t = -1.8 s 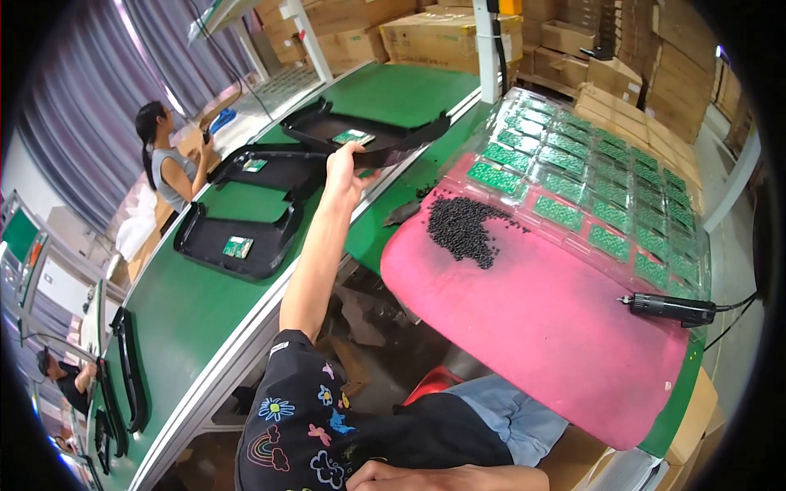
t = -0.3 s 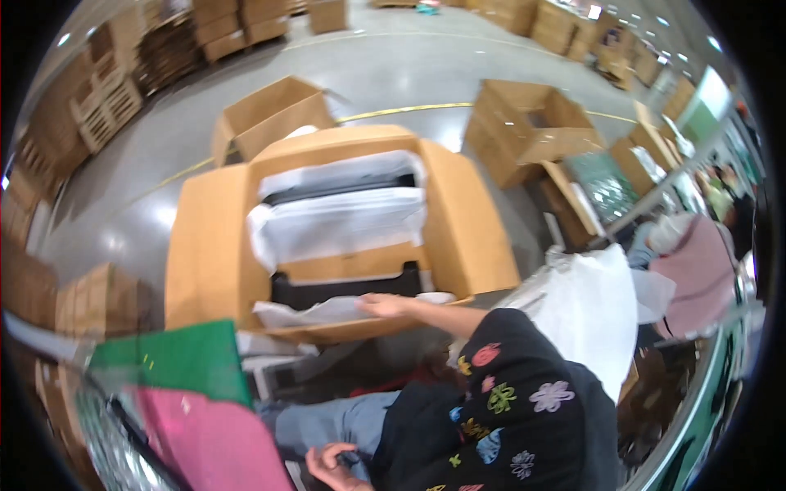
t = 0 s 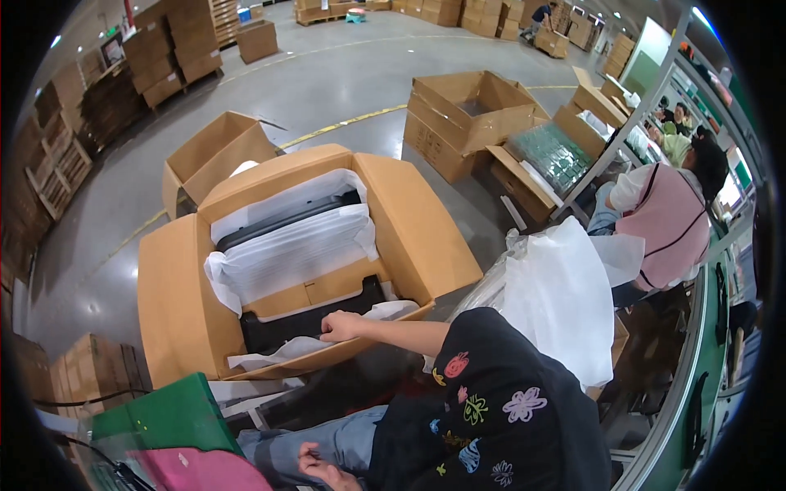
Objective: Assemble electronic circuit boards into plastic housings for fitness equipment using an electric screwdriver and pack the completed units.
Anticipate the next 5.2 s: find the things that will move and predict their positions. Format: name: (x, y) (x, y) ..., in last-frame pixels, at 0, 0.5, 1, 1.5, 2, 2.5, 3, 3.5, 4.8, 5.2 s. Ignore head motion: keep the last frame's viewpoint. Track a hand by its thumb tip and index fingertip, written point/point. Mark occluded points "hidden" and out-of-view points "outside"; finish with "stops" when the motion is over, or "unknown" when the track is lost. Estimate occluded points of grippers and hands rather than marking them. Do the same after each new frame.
black plastic housing: (309, 323) (306, 324) (293, 232) (262, 488) outside outside stops
green circuit board: hidden hidden hidden hidden hidden (109, 489) hidden outside outside outside
black electric screwdriver: (133, 477) (133, 477) (133, 477) (133, 477) (133, 477) (133, 477) (133, 477) (133, 477) (133, 477) outside
left hand: (329, 466)/(308, 452) (335, 451)/(316, 443) (359, 429)/(335, 420) outside outside outside unknown
right hand: (323, 337)/(331, 332) (329, 333)/(324, 317) (292, 249)/(305, 235) (289, 473)/outside outside (116, 468)/(102, 480) unknown

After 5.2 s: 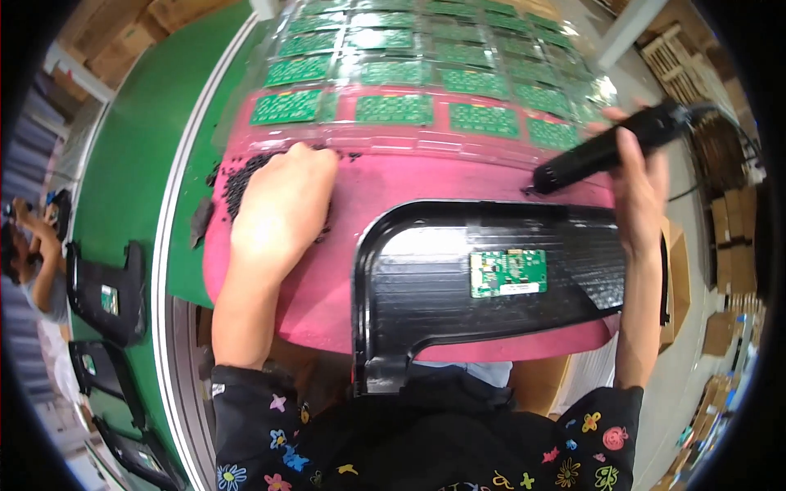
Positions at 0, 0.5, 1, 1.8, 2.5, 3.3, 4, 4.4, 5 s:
black electric screwdriver: (610, 147) (613, 200) (629, 244) (619, 258) (646, 254) (653, 230) (643, 287) (630, 301) (613, 225)
small black screws: hidden (486, 210) (492, 236) (479, 228) hidden hidden hidden (478, 256) hidden
left hand: (307, 199)/(314, 185) (472, 215)/(479, 199) (482, 232)/(486, 232) (481, 239)/(477, 223) (455, 221)/(466, 209) (424, 259)/(467, 255) (453, 240)/(499, 228) (462, 256)/(506, 231) (436, 240)/(439, 227)
right hand: (632, 133)/(635, 105) (699, 179)/(663, 118) (724, 284)/(719, 183) (712, 311)/(715, 211) (735, 241)/(696, 190) (702, 189)/(649, 168) unknown

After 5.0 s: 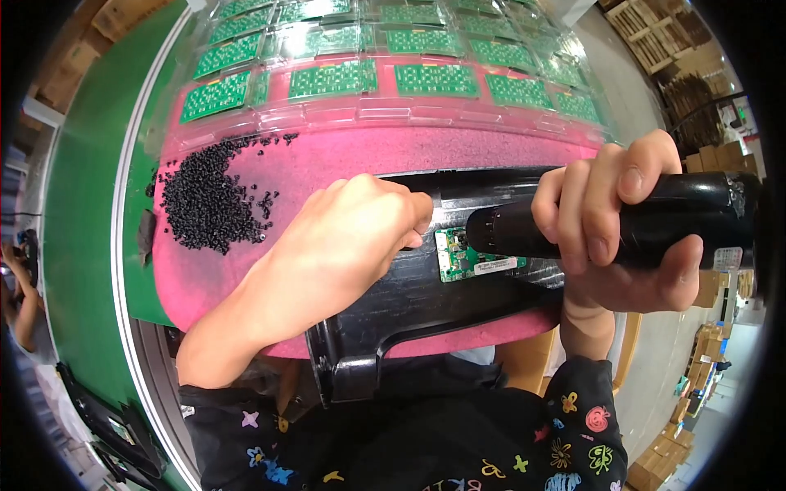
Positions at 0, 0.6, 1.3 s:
black electric screwdriver: (608, 223) (580, 180) (582, 192)
right hand: (706, 256)/(632, 167) (603, 202)/(542, 132) (659, 218)/(566, 148)

